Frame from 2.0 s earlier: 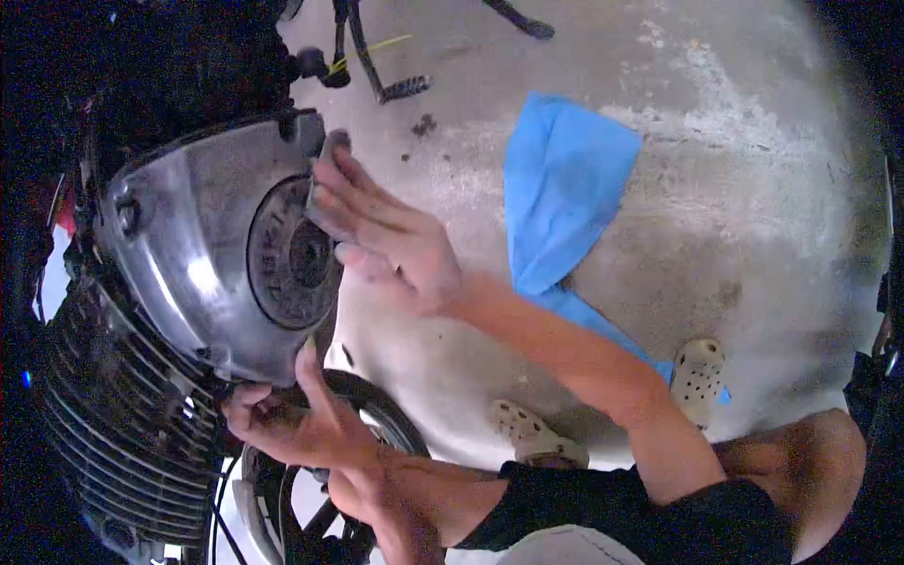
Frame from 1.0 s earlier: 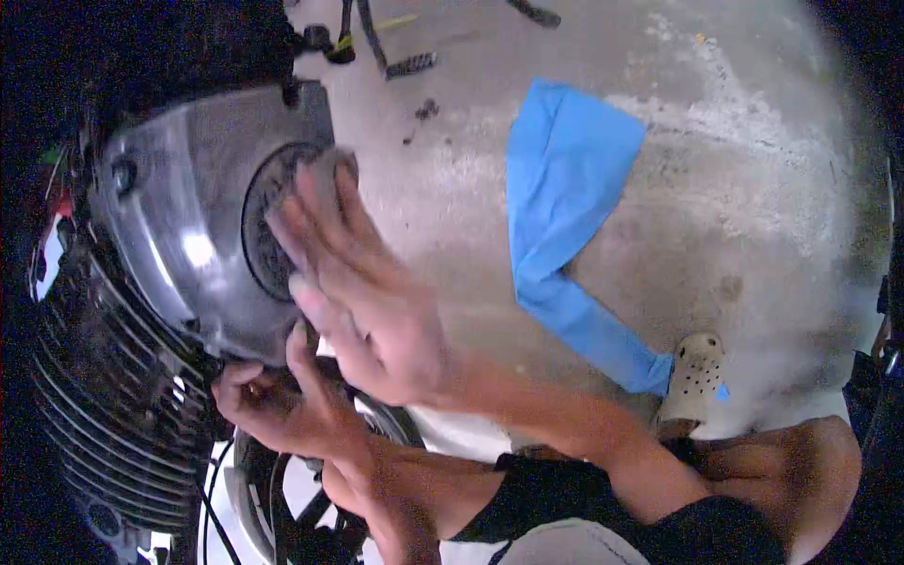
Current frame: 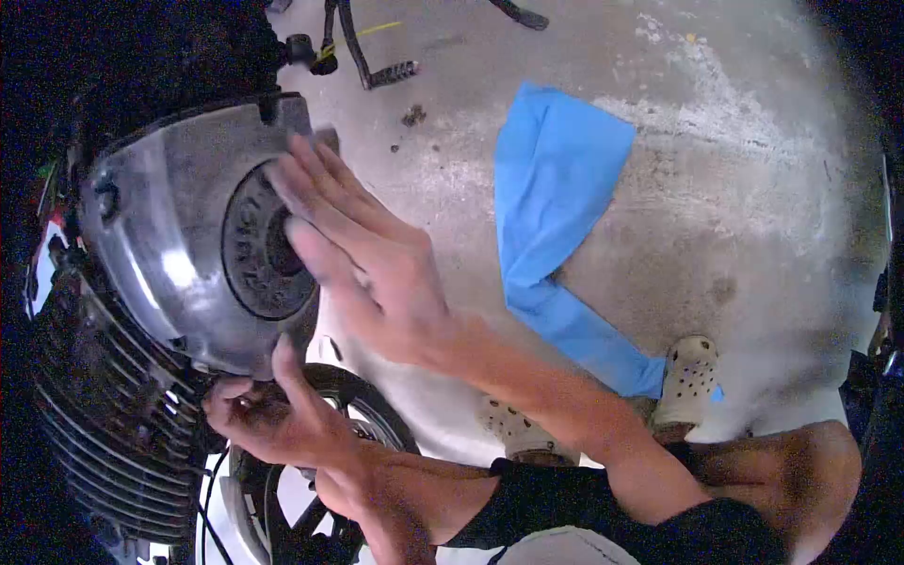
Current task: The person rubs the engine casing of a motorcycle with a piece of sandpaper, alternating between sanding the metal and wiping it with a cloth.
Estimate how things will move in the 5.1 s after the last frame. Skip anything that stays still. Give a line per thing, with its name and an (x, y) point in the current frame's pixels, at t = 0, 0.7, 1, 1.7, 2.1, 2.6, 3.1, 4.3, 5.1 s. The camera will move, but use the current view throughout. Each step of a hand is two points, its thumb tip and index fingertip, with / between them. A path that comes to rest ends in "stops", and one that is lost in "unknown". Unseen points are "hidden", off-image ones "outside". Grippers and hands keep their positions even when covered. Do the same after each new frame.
worn gray-purple sandpaper: (305, 165) (299, 193) (293, 166) (312, 170) (245, 177) (276, 178) (287, 183) (382, 249) (352, 445)
left hand: (273, 338)/(242, 371) (293, 350)/(261, 383) (295, 342)/(258, 376) (274, 343)/(246, 381) (284, 359)/(262, 395) (293, 376)/(273, 409) (294, 366)/(272, 403) (302, 386)/(270, 395) (362, 459)/(355, 450)
right hand: (301, 243)/(284, 174) (312, 269)/(286, 192) (302, 224)/(284, 150) (318, 239)/(282, 187) (278, 269)/(224, 217) (316, 266)/(278, 206) (315, 258)/(275, 199) (407, 201)/(363, 194) (414, 435)/(339, 361)

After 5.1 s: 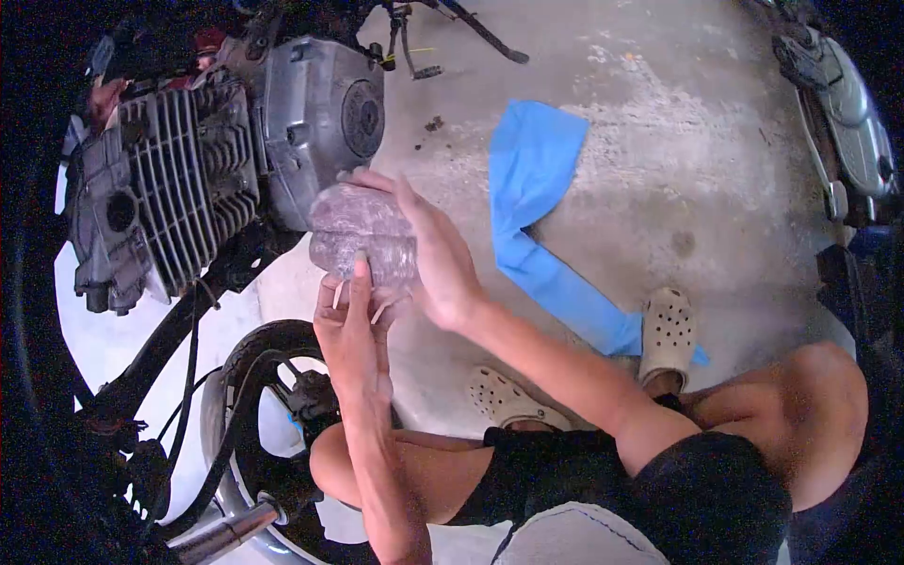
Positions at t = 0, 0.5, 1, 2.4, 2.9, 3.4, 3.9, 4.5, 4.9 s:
worn gray-purple sandpaper: (363, 236) (390, 174) (385, 134) (373, 140) (371, 108) (373, 97) (381, 76) (363, 66) (378, 66)
left hand: (362, 267)/(358, 270) (343, 256)/(334, 254) (333, 232)/(290, 228) (263, 262)/(231, 243) (297, 256)/(258, 213) (281, 272)/(253, 235) (280, 256)/(248, 229) (284, 258)/(251, 227) (267, 264)/(250, 226)
right hand: (417, 177)/(377, 170) (420, 154)/(396, 165) (357, 156)/(393, 128) (346, 213)/(361, 150) (346, 182)/(354, 130) (345, 158)/(357, 106) (368, 107)/(362, 97) (320, 119)/(349, 77) (332, 92)/(361, 60)

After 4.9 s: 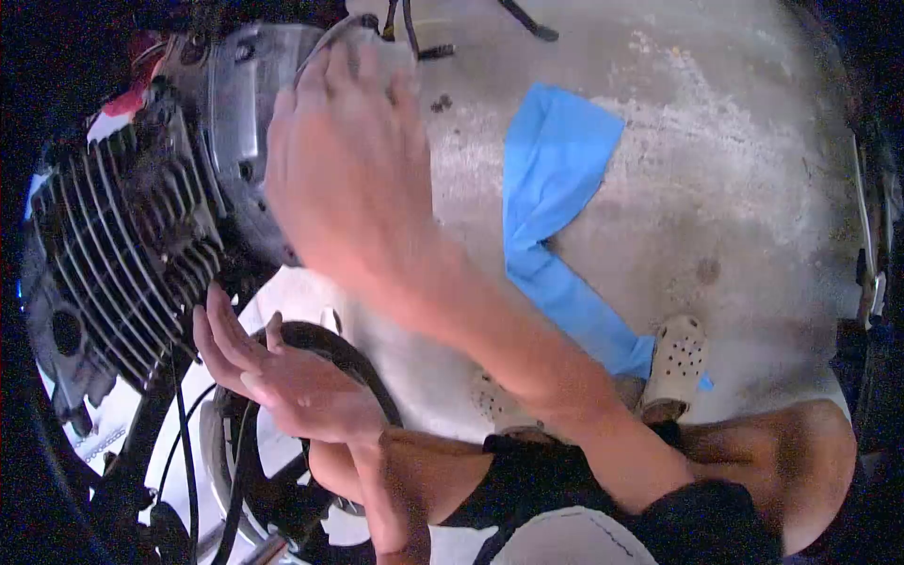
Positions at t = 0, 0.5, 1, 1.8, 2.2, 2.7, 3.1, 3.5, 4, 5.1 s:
worn gray-purple sandpaper: (364, 59) (355, 60) (347, 49) (330, 36) (321, 7) (309, 16) (308, 16) (302, 40) (351, 21) (298, 43)
left hand: (239, 386)/(212, 297) (238, 427)/(195, 339) (239, 440)/(184, 358) (252, 400)/(187, 326) (249, 417)/(198, 349) (223, 445)/(182, 363) (246, 446)/(178, 372) (226, 424)/(177, 349) (245, 400)/(201, 350) (254, 407)/(203, 346)
right hand: (295, 105)/(338, 49) (299, 113)/(333, 59) (279, 125)/(314, 55) (300, 141)/(303, 72) (270, 92)/(287, 29) (280, 128)/(282, 64) (271, 97)/(282, 24) (272, 152)/(270, 80) (318, 65)/(332, 36) (270, 155)/(268, 72)

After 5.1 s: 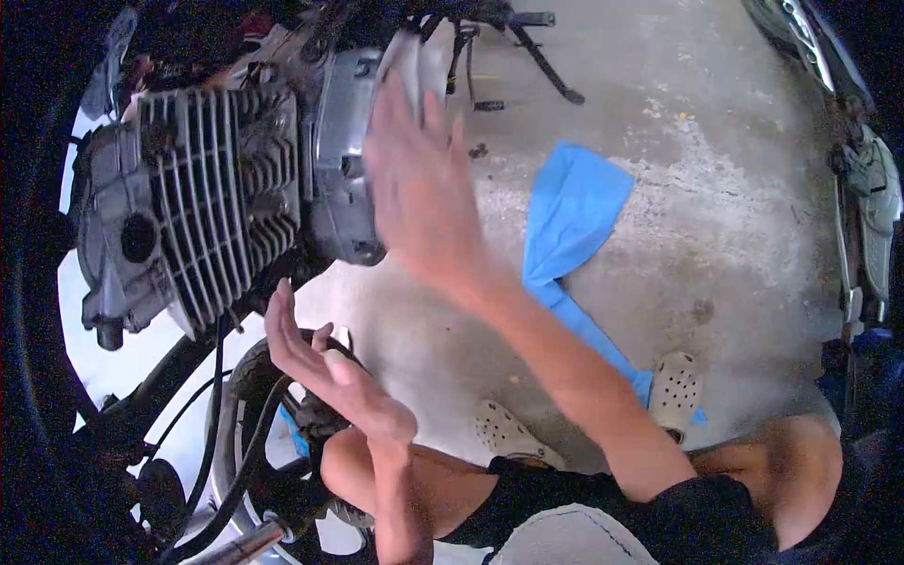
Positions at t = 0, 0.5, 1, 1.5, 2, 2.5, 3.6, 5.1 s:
worn gray-purple sandpaper: (414, 78) (415, 75) (448, 139) (482, 141) (433, 112) (434, 58) (434, 68) (421, 74)
left hand: (327, 351)/(270, 303) (315, 381)/(258, 318) (284, 384)/(251, 334) (289, 386)/(256, 336) (303, 365)/(275, 314) (306, 330)/(285, 278) (299, 329)/(269, 286) (278, 378)/(255, 310)
right hand: (375, 157)/(384, 93) (377, 152)/(384, 88) (497, 148)/(456, 134) (517, 156)/(489, 136) (363, 189)/(413, 117) (366, 120)/(429, 69) (340, 157)/(406, 76) (341, 183)/(384, 97)

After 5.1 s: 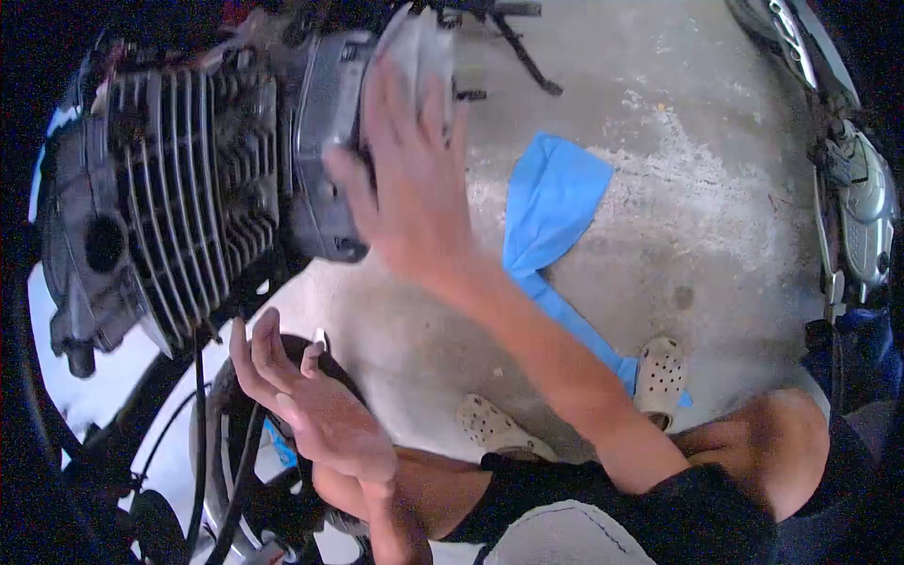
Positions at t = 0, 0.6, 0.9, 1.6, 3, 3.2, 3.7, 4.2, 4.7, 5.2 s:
worn gray-purple sandpaper: (414, 59) (353, 61) (351, 69) (452, 199) (353, 221) (345, 229) (353, 241) (346, 255) (345, 239) (344, 248)
left hand: (269, 395)/(236, 319) (293, 418)/(238, 336) (293, 443)/(227, 359) (309, 398)/(270, 338) (343, 384)/(305, 342) (326, 402)/(285, 356) (315, 429)/(264, 375) (286, 460)/(240, 402) (283, 461)/(246, 398) unknown
right hand: (324, 175)/(372, 83) (297, 167)/(314, 89) (307, 155)/(320, 76) (519, 180)/(472, 165) (350, 257)/(319, 218) (361, 246)/(310, 226) (380, 262)/(339, 222) (359, 273)/(340, 224) (342, 255)/(341, 183) (327, 264)/(352, 190)

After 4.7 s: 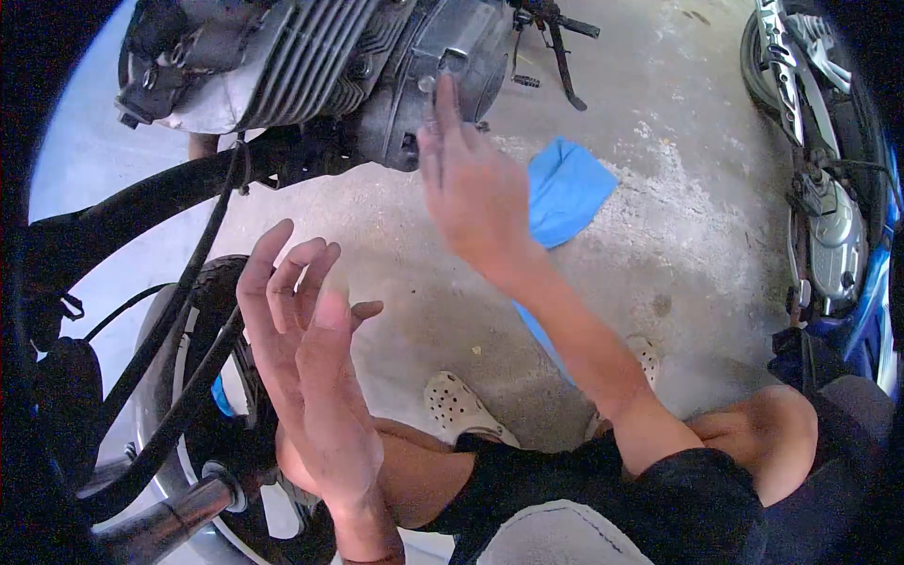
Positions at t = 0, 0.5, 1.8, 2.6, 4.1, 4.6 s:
worn gray-purple sandpaper: (434, 127) (421, 140) (375, 128) (388, 117) (378, 130) (379, 135)
right hand: (423, 141)/(453, 79) (401, 147)/(447, 95) (372, 125)/(418, 67) (386, 102)/(383, 87) (369, 136)/(422, 75) (387, 169)/(408, 99)

